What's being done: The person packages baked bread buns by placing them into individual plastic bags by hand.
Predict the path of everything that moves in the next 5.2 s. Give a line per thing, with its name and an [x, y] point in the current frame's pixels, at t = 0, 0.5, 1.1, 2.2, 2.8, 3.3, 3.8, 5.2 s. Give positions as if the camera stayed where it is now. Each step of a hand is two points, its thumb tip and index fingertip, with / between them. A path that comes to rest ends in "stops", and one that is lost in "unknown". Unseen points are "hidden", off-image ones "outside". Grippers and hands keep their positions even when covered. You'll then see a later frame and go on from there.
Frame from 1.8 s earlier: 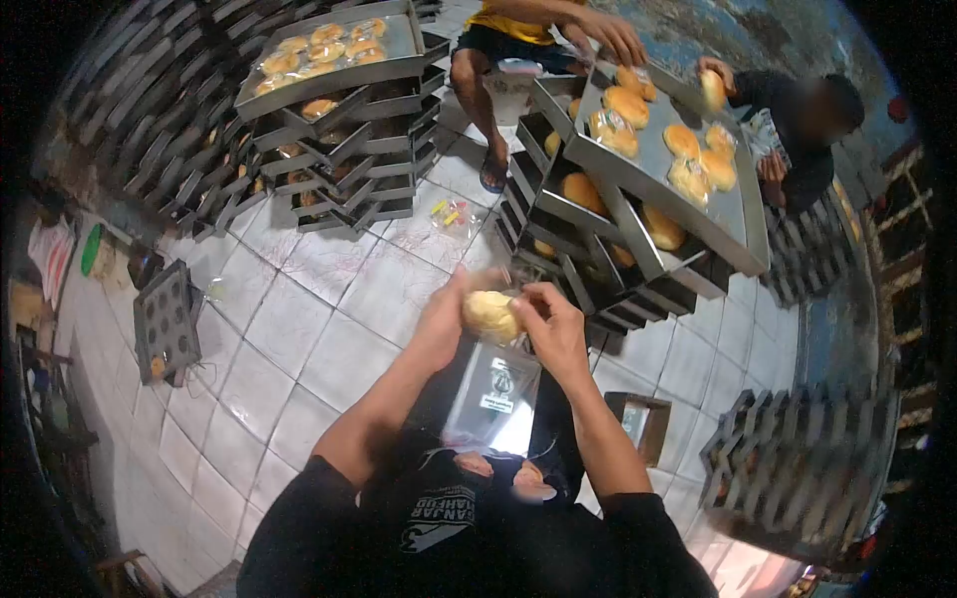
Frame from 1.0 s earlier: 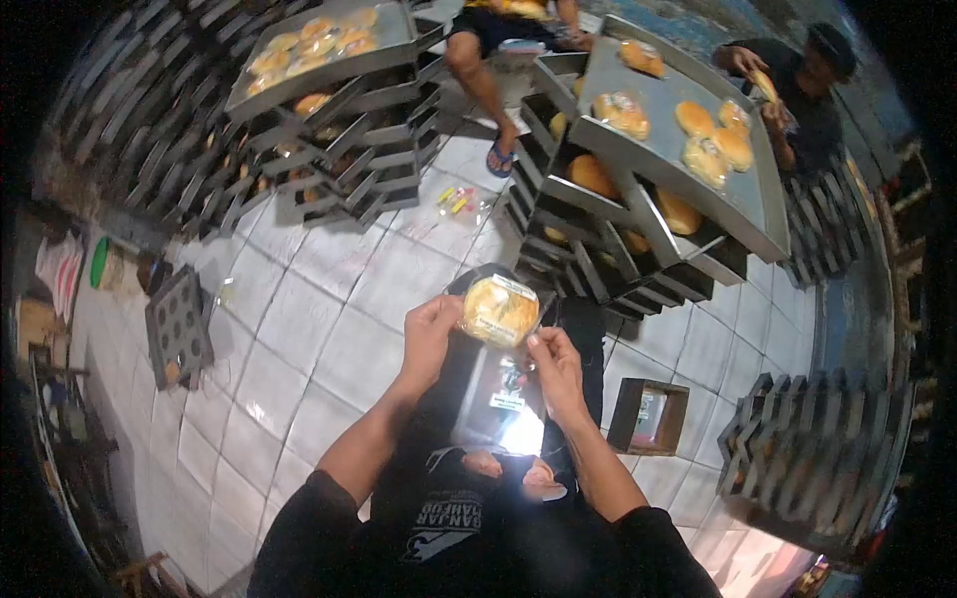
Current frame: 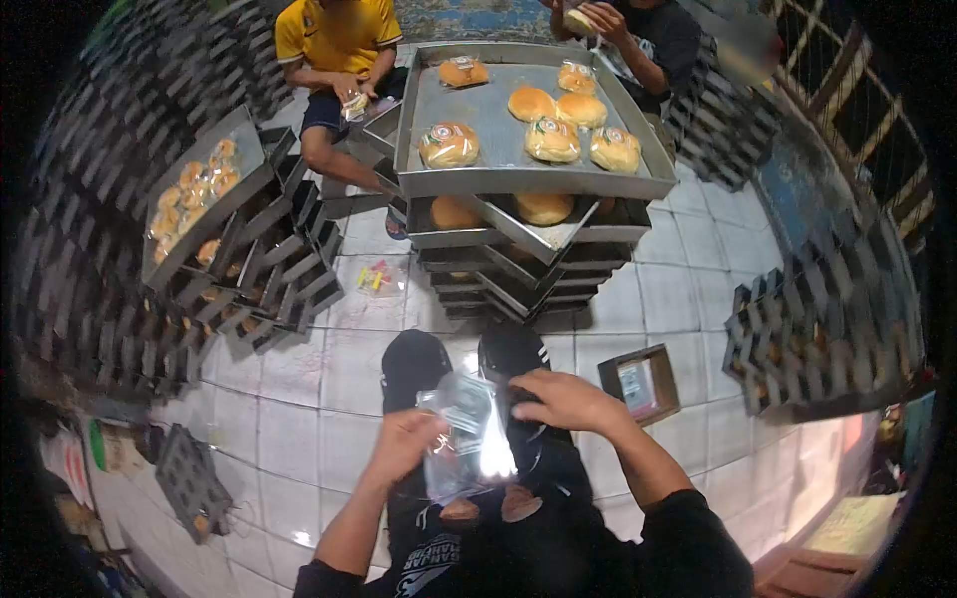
round golden bun: [580, 111] [580, 111] [596, 113] [480, 332] [402, 371] [403, 341] [401, 317] [428, 359]
clear printed plastic bag: [465, 417] [405, 345] [406, 349] [405, 337] [404, 356] [401, 332] [404, 315] [427, 353]
left hand: [438, 423]/[442, 426] [402, 367]/[418, 372] [403, 367]/[418, 371] [369, 333]/[377, 337] [371, 348]/[394, 336] [363, 339]/[376, 316] [338, 324]/[375, 296] [370, 351]/[385, 343]
right hand: [527, 420]/[526, 400] [566, 77]/[580, 88] [594, 97]/[601, 105] [485, 356]/[476, 308] [422, 412]/[387, 382] [424, 376]/[392, 352] [402, 419]/[403, 409] [419, 337]/[426, 342]

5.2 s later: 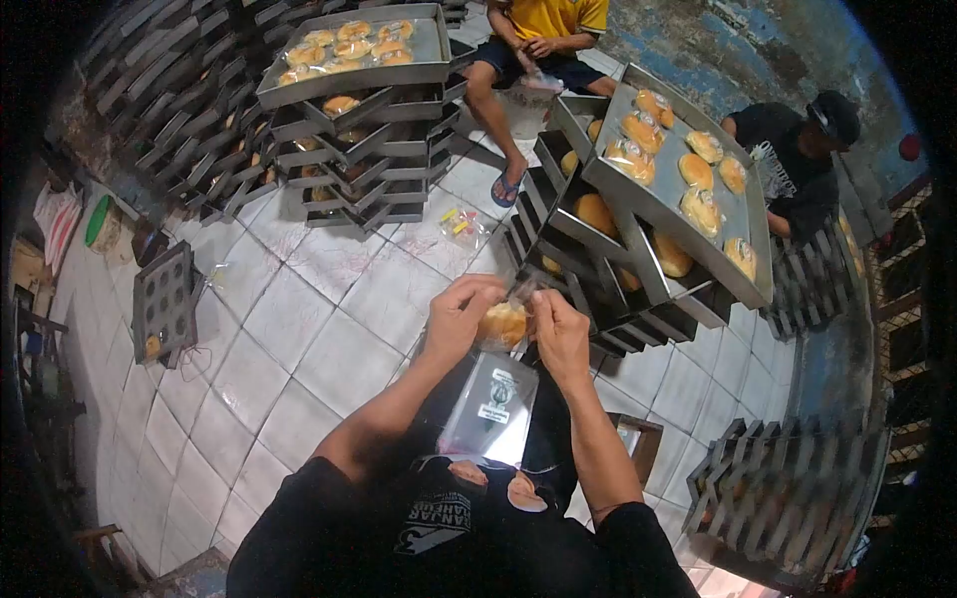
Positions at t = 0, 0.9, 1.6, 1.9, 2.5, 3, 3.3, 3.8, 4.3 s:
round golden bun: [504, 321] [639, 229] [610, 77] stops
round golden bun: [671, 254] [671, 254] [671, 254] [671, 254] [671, 254] [671, 254] [655, 221] [668, 214] [568, 328]
clear printed plastic bag: [505, 317] [639, 229] [610, 77] stops
clear printed plastic bag: [495, 404] [495, 404] [518, 406] [499, 283] [514, 290] [524, 294] [503, 287] [517, 281] [534, 262]
left hand: [487, 285]/[500, 287] [518, 277]/[529, 262] [502, 410]/[501, 410] [490, 300]/[498, 312] [498, 299]/[505, 312] [511, 305]/[514, 315] [498, 308]/[500, 319] [491, 292]/[503, 299] [533, 267]/[549, 276]
right hand: [535, 299]/[532, 307] [680, 283]/[675, 285] [587, 420]/[582, 408] [574, 388]/[586, 376] [591, 370]/[599, 360] [696, 245]/[695, 240] [652, 195]/[656, 198] [666, 216]/[671, 198] [572, 359]/[580, 335]

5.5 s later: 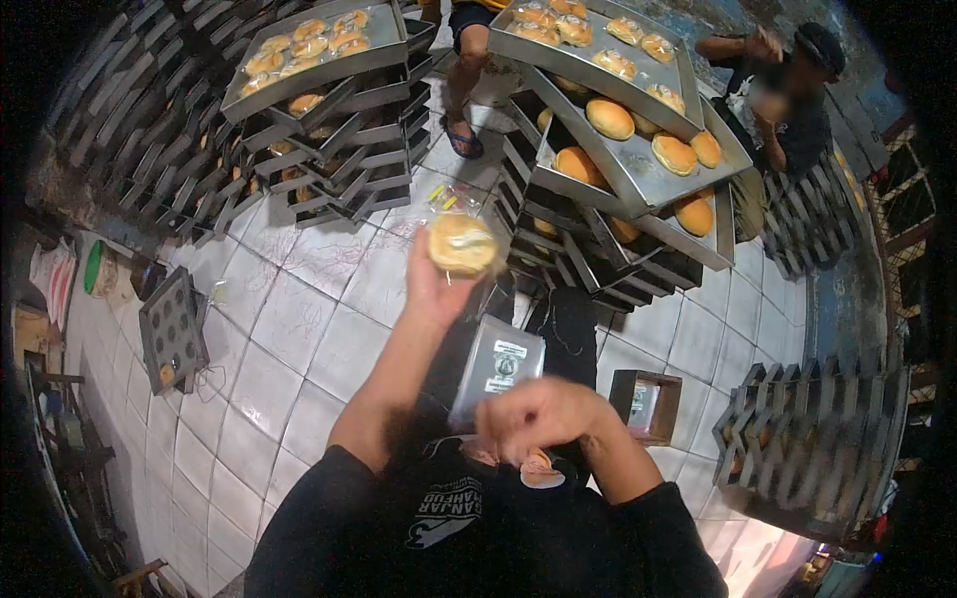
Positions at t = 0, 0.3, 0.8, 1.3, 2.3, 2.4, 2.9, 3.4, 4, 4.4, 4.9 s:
round golden bun: [462, 244] [484, 301] [493, 318] [487, 294] [673, 194] stops
round golden bun: [609, 118] [609, 118] [609, 118] [609, 118] [609, 118] [609, 118] [609, 118] [609, 118] [609, 118] [622, 155] [650, 167]
clear printed plastic bag: [462, 244] [484, 296] [493, 310] [487, 294] [673, 194] stops
clear printed plastic bag: hidden hidden hidden [499, 377] [521, 372] [529, 369] [495, 263] [491, 265] [487, 259] [499, 264] [469, 233]
left hand: [421, 224]/[466, 215] [450, 256]/[468, 252] [457, 256]/[469, 268] [440, 294]/[450, 307] [517, 378]/[527, 349] [504, 382]/[505, 378] [487, 290]/[487, 299] [482, 281]/[488, 291] [475, 283]/[483, 295] [480, 283]/[489, 293] [461, 253]/[476, 262]
right hand: [509, 457]/[492, 444] [516, 304]/[524, 285] [531, 273]/[527, 288] [525, 309]/[526, 327] [553, 382]/[556, 367] [583, 376]/[579, 372] [583, 329]/[596, 317] [596, 307]/[616, 286] [682, 253]/[695, 225] [618, 125]/[622, 125] [638, 159]/[647, 144]

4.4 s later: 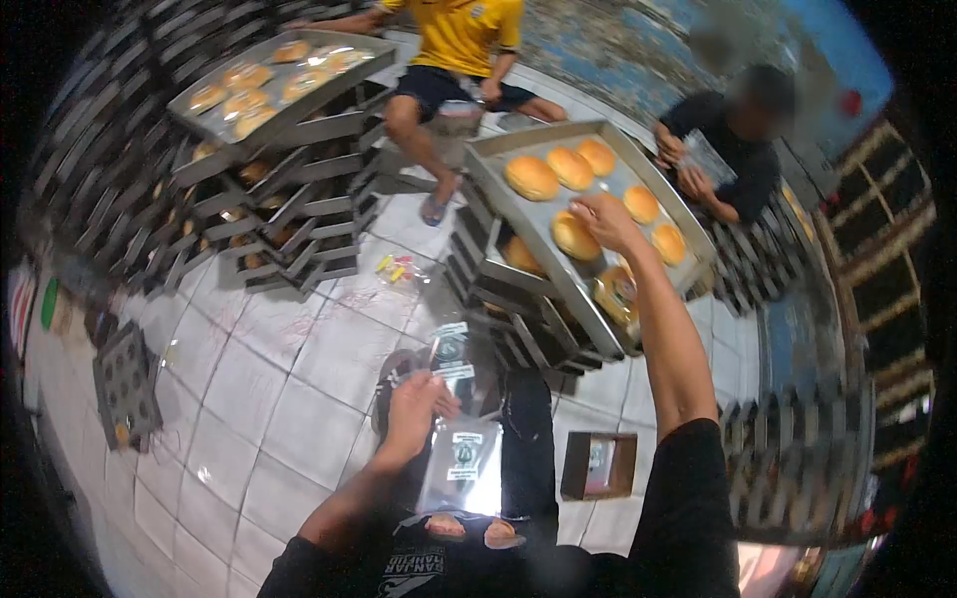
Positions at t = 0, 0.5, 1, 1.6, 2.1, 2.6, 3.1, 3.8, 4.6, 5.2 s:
round golden bun: [576, 235] [603, 256] [505, 385] [431, 348] [429, 330] [436, 393] [453, 392] [580, 242] [570, 238] [570, 238]
clear printed plastic bag: [455, 359] [428, 330] [453, 327] [430, 336] [429, 327] [439, 390] [452, 378] [581, 246] [570, 238] [570, 238]
clear printed plastic bag: hidden hidden hidden hidden hidden hidden [461, 466] [461, 466] [436, 374] [443, 370]
left hand: [437, 380]/[446, 390] [418, 355]/[433, 361] [456, 330]/[474, 338] [416, 347]/[433, 329] [387, 323]/[434, 310] [395, 373]/[438, 372] [403, 342]/[412, 357] [481, 387]/[475, 360] [430, 401]/[436, 411] [433, 394]/[442, 402]
right hand: [573, 209]/[577, 206] [595, 253]/[604, 233] [504, 407]/[521, 392] [450, 397]/[437, 365] [437, 413]/[440, 398] [461, 427]/[467, 416] [487, 341]/[492, 365] [609, 333]/[628, 312] [603, 413]/[604, 399] [646, 254]/[655, 257]

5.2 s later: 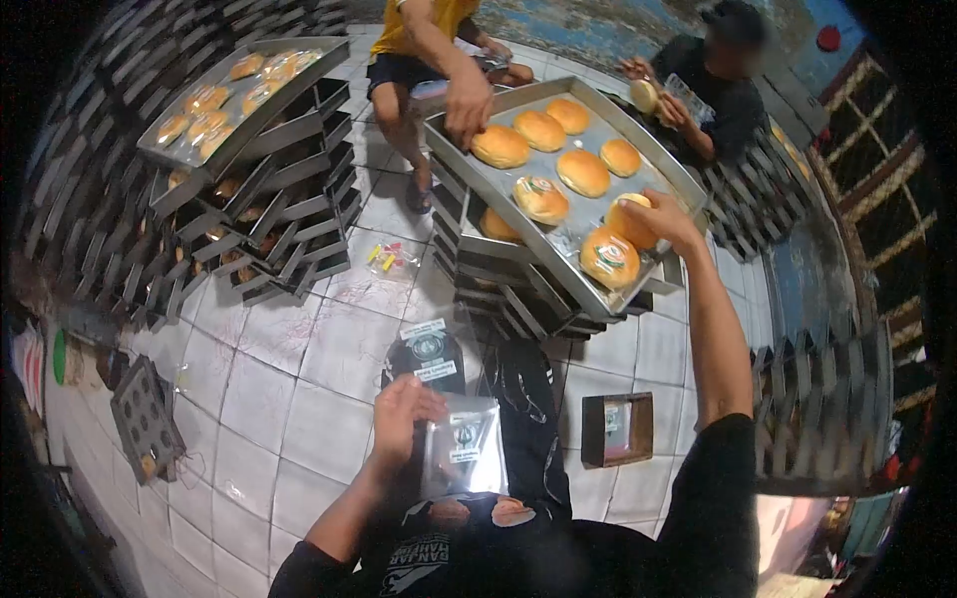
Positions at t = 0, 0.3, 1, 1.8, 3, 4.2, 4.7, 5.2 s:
round golden bun: [632, 220] [647, 235] [423, 380] [414, 330] [442, 375] [446, 366] [625, 224] [625, 224]
clear printed plastic bag: [429, 353] [422, 311] [417, 334] [415, 323] [441, 364] [447, 366] [625, 224] [625, 224]
left hand: [418, 379]/[429, 386] [408, 336]/[420, 340] [403, 342]/[434, 342] [371, 319]/[410, 302] [397, 352]/[419, 344] [400, 375]/[411, 381] [346, 405]/[336, 412] [354, 388]/[345, 384]
right hand: [626, 206]/[638, 208] [679, 259]/[663, 227] [435, 435]/[421, 397] [430, 400]/[421, 380] [455, 352]/[460, 348] [466, 403]/[460, 400] [673, 367]/[699, 339] [559, 423]/[565, 401]

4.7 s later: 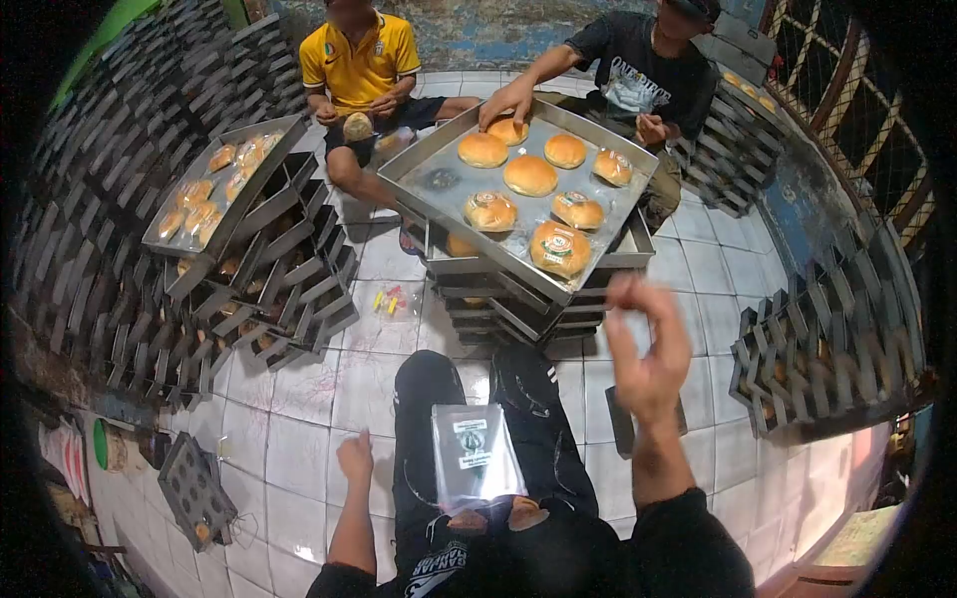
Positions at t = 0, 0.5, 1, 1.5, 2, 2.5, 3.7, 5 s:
round golden bun: [529, 175] [529, 175] [529, 175] [529, 175] [524, 172] [463, 366] [372, 348] [479, 293]
clear printed plastic bag: [474, 450] [474, 450] [466, 446] [413, 363] [403, 345] [419, 329] [374, 349] [479, 293]
left hand: [371, 438]/[364, 446] [368, 416]/[360, 414] [455, 462]/[458, 447] [418, 397]/[434, 404] [397, 373]/[416, 373] [411, 328]/[429, 329] [335, 347]/[363, 326] [384, 349]/[391, 329]
right hand: [606, 318]/[621, 285] [549, 408]/[552, 386] [506, 446]/[499, 417] [517, 141]/[527, 145] [509, 173]/[521, 157] [480, 389]/[468, 372] [427, 464]/[420, 446] [500, 330]/[499, 329]

